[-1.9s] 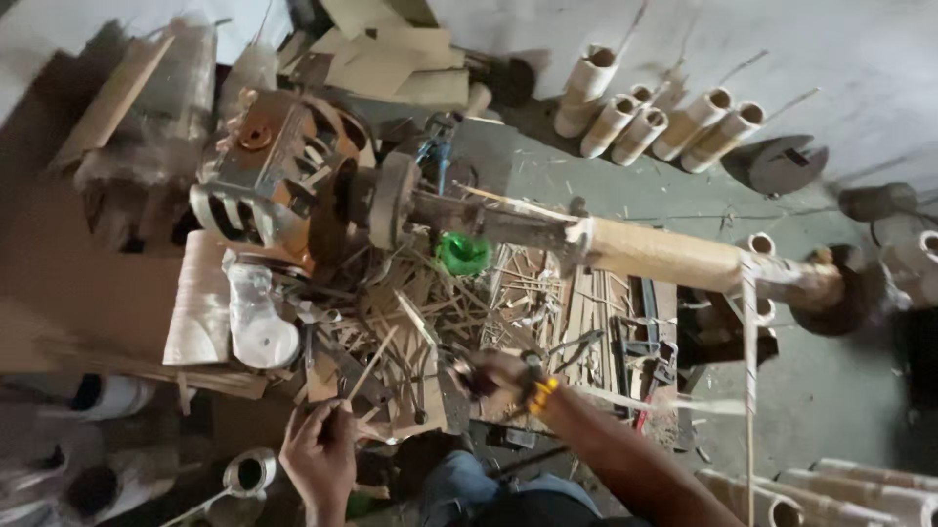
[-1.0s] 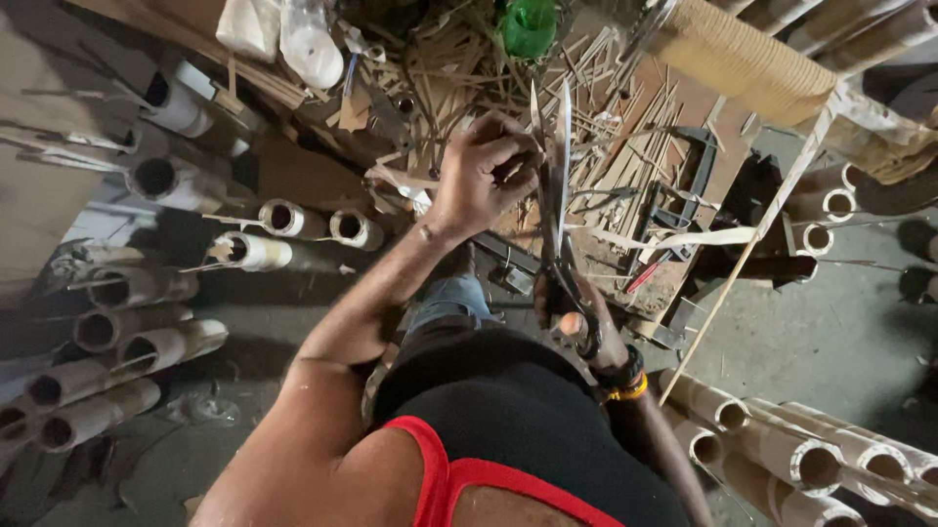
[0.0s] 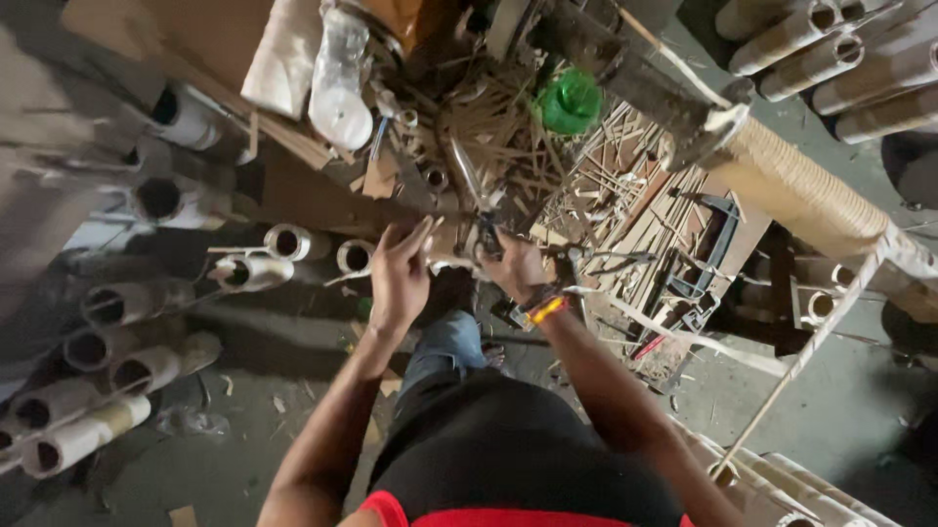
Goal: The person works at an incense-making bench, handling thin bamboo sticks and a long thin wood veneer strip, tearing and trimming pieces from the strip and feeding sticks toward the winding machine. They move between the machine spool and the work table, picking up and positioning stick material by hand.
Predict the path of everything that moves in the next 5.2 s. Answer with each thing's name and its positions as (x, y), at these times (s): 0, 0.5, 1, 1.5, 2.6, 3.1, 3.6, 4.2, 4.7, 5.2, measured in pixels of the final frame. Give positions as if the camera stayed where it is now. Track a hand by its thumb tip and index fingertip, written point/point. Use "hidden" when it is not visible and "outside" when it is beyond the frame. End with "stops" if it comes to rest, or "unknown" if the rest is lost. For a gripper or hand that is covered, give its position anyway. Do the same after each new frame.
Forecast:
short tan strip: (429, 237) (426, 218) (449, 187) (466, 204) (662, 412) (651, 450) (706, 486) (714, 439) (710, 366) (930, 500)
white wrapping tape: (696, 340) (696, 340) (696, 340) (696, 340) (696, 340) (696, 340) (696, 340) (696, 340) (696, 340) (721, 346)
left hand: (421, 241)/(429, 217) (429, 227)/(425, 218) (441, 202)/(442, 183) (462, 216)/(463, 199) (622, 407)/(624, 399) (637, 445)/(649, 447) (647, 469)/(691, 488) (688, 435)/(687, 426) (690, 362)/(695, 358) (725, 361)/(719, 350)
right hand: (482, 251)/(489, 231) (534, 123)/(558, 104) (531, 110)/(560, 88) (584, 104)/(591, 107) (664, 433)/(673, 436) (682, 478)/(688, 482) (735, 476)/(752, 466) (749, 444)/(773, 441) (741, 374)/(762, 362) outside/(934, 490)

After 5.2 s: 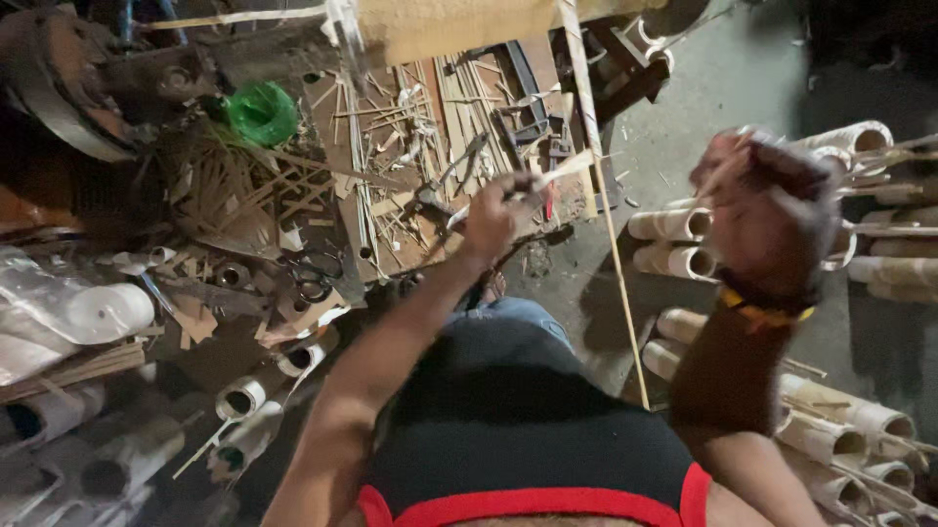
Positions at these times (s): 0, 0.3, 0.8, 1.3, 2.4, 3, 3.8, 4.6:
short tan strip: (721, 173) (653, 220) (600, 213) (603, 218) (600, 218) (598, 220) (598, 203) (594, 208)
white wrapping tape: (557, 171) (558, 149) (533, 198) (531, 198) (531, 196) (547, 184) (609, 153) (602, 175)
left hand: (546, 195)/(542, 187) (593, 145)/(593, 126) (593, 153)/(593, 147) (595, 150)/(595, 149) (590, 150)/(591, 147) (562, 211)/(551, 214) (724, 176)/(714, 179) (716, 221)/(703, 216)
right hand: (723, 164)/(717, 163) (647, 164)/(632, 161) (597, 170)/(588, 166) (595, 166)/(587, 164) (593, 173)/(587, 163) (588, 166)/(581, 159) (596, 177)/(597, 164) (585, 164)/(573, 158)

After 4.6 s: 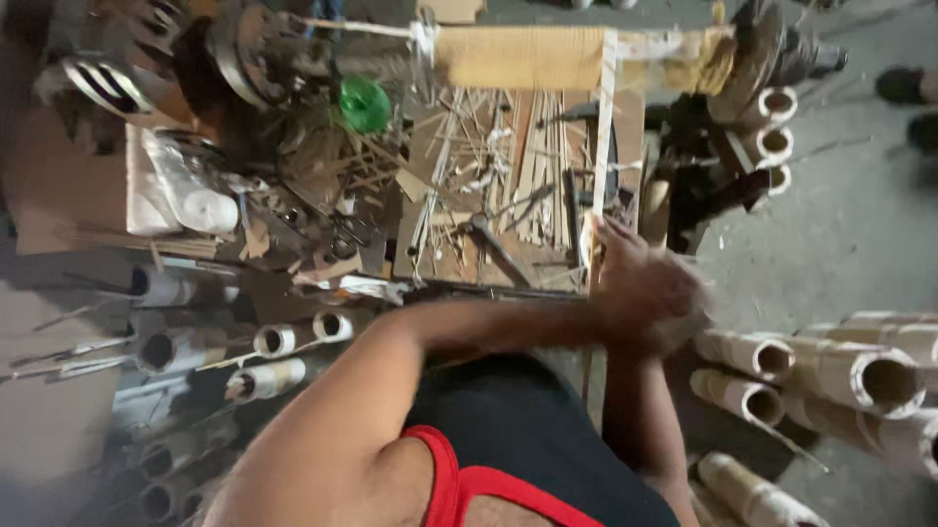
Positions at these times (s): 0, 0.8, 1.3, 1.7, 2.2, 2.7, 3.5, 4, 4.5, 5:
short tan strip: (594, 263) (596, 269) (601, 260) (595, 274) (594, 286) (598, 282) (600, 292) stops
white wrapping tape: (623, 242) (582, 220) (585, 212) (577, 232) (578, 245) (654, 275) (612, 351) (561, 269) (565, 276) (618, 279)
long partly taped strip: (598, 212) (601, 216) (604, 201) (602, 218) (598, 224) (600, 220) (598, 235) stops
left hand: (706, 312)/(694, 302) (598, 220)/(582, 222) (593, 219)/(588, 225) (580, 228)/(564, 229) (572, 260)/(565, 270) (714, 350)/(703, 337) (607, 242)/(598, 248) (551, 280)/(538, 285) (548, 302)/(530, 310) (646, 346)/(644, 302)
right hand: (596, 219)/(589, 212) (613, 212)/(599, 217) (605, 199)/(605, 211) (604, 221)/(597, 221) (604, 225)/(596, 227) (605, 248)/(599, 240) (581, 282)/(541, 303) (647, 311)/(655, 297) (606, 239)/(600, 237) (603, 266)/(598, 262)

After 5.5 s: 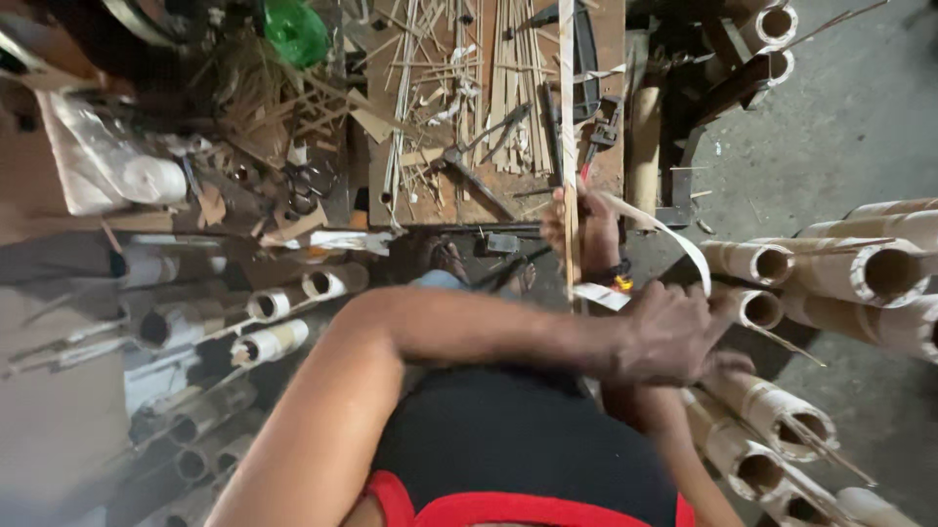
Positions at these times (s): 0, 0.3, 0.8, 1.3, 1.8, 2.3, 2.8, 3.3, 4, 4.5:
short tan strip: (572, 242) (577, 259) (585, 260) (595, 263) (595, 263) (595, 263) (571, 254) (530, 270) (518, 263) (544, 265)
white wrapping tape: (682, 244) (599, 317) (545, 203) (558, 223) (584, 233) (624, 274) (679, 252) (539, 262) (549, 241) (563, 273)
long partly taped strip: (569, 183) (566, 201) (572, 161) (571, 176) (568, 182) (575, 182) (585, 187) (580, 221) (578, 205) (576, 211)
left hand: (735, 354)/(717, 285) (578, 198)/(556, 192) (547, 218)/(535, 215) (556, 249)/(549, 254) (603, 298)/(593, 291) (639, 356)/(606, 331) (590, 184)/(582, 182) (572, 230)/(572, 225) (549, 248)/(560, 259) (594, 262)/(602, 259)
right hand: (578, 182)/(555, 198) (562, 218)/(548, 228) (573, 243)/(567, 238) (591, 249)/(588, 241) (582, 227)/(585, 221) (588, 232)/(564, 233) (704, 249)/(681, 223) (500, 323)/(500, 283) (570, 195)/(569, 196) (572, 219)/(570, 224)

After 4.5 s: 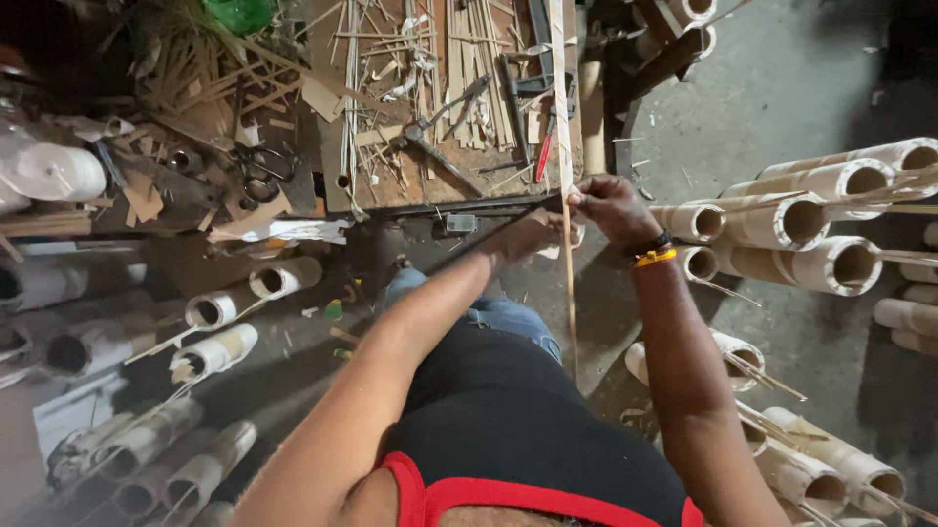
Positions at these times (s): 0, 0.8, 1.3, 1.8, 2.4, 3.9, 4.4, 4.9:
white wrapping tape: (554, 246) (554, 213) (548, 276) (538, 271) (525, 264) (523, 275) (613, 259) (559, 229)
long partly taped strip: (566, 183) (565, 192) (564, 194) (525, 182) (556, 195) (555, 205) (554, 207) (552, 213)
left hand: (585, 232)/(590, 228) (558, 211)/(556, 198) (558, 207)/(558, 198) (512, 204)/(515, 202) (530, 222)/(527, 218) (512, 333)/(495, 342) (694, 354)/(680, 344) (556, 210)/(552, 212)
right hand: (564, 191)/(562, 196) (574, 227)/(573, 205) (527, 269)/(532, 249) (573, 225)/(569, 206) (561, 194)/(552, 204) (564, 211)/(559, 204) (557, 214)/(559, 221) (560, 227)/(540, 234)

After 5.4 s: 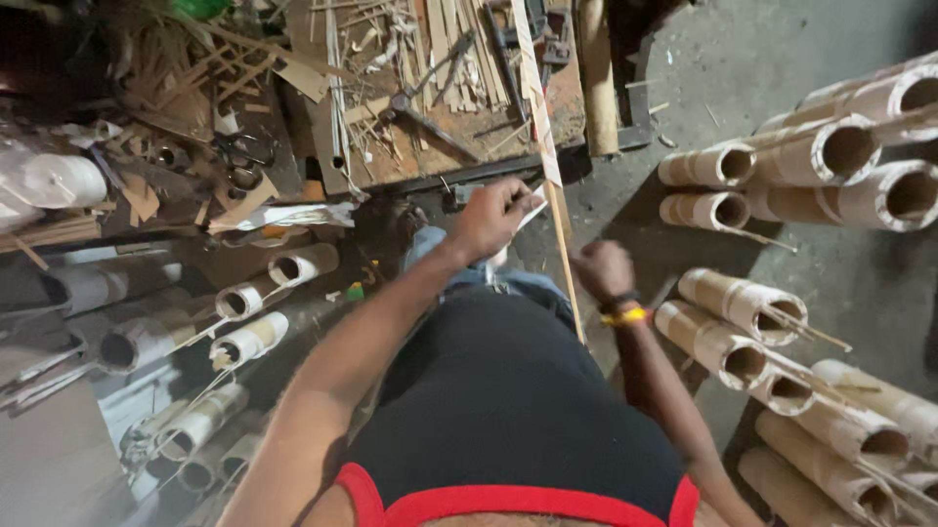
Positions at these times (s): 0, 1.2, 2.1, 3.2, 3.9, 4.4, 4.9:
white wrapping tape: (528, 214) (525, 249) (553, 198) (522, 239) (578, 256) (621, 246) (527, 267)
long partly taped strip: (551, 176) (555, 181) (550, 190) (555, 203) (556, 200) (555, 198) (555, 209)
left hand: (539, 201)/(532, 203) (512, 308)/(497, 310) (557, 195)/(546, 167) (508, 260)/(506, 261) (607, 310)/(588, 309) (574, 226)/(562, 218) (553, 243)/(552, 242)
right hand: (560, 240)/(572, 266) (565, 198)/(554, 192) (565, 196)/(542, 207) (565, 225)/(561, 221) (564, 232)/(565, 216) (575, 222)/(564, 222) (529, 266)/(529, 277)

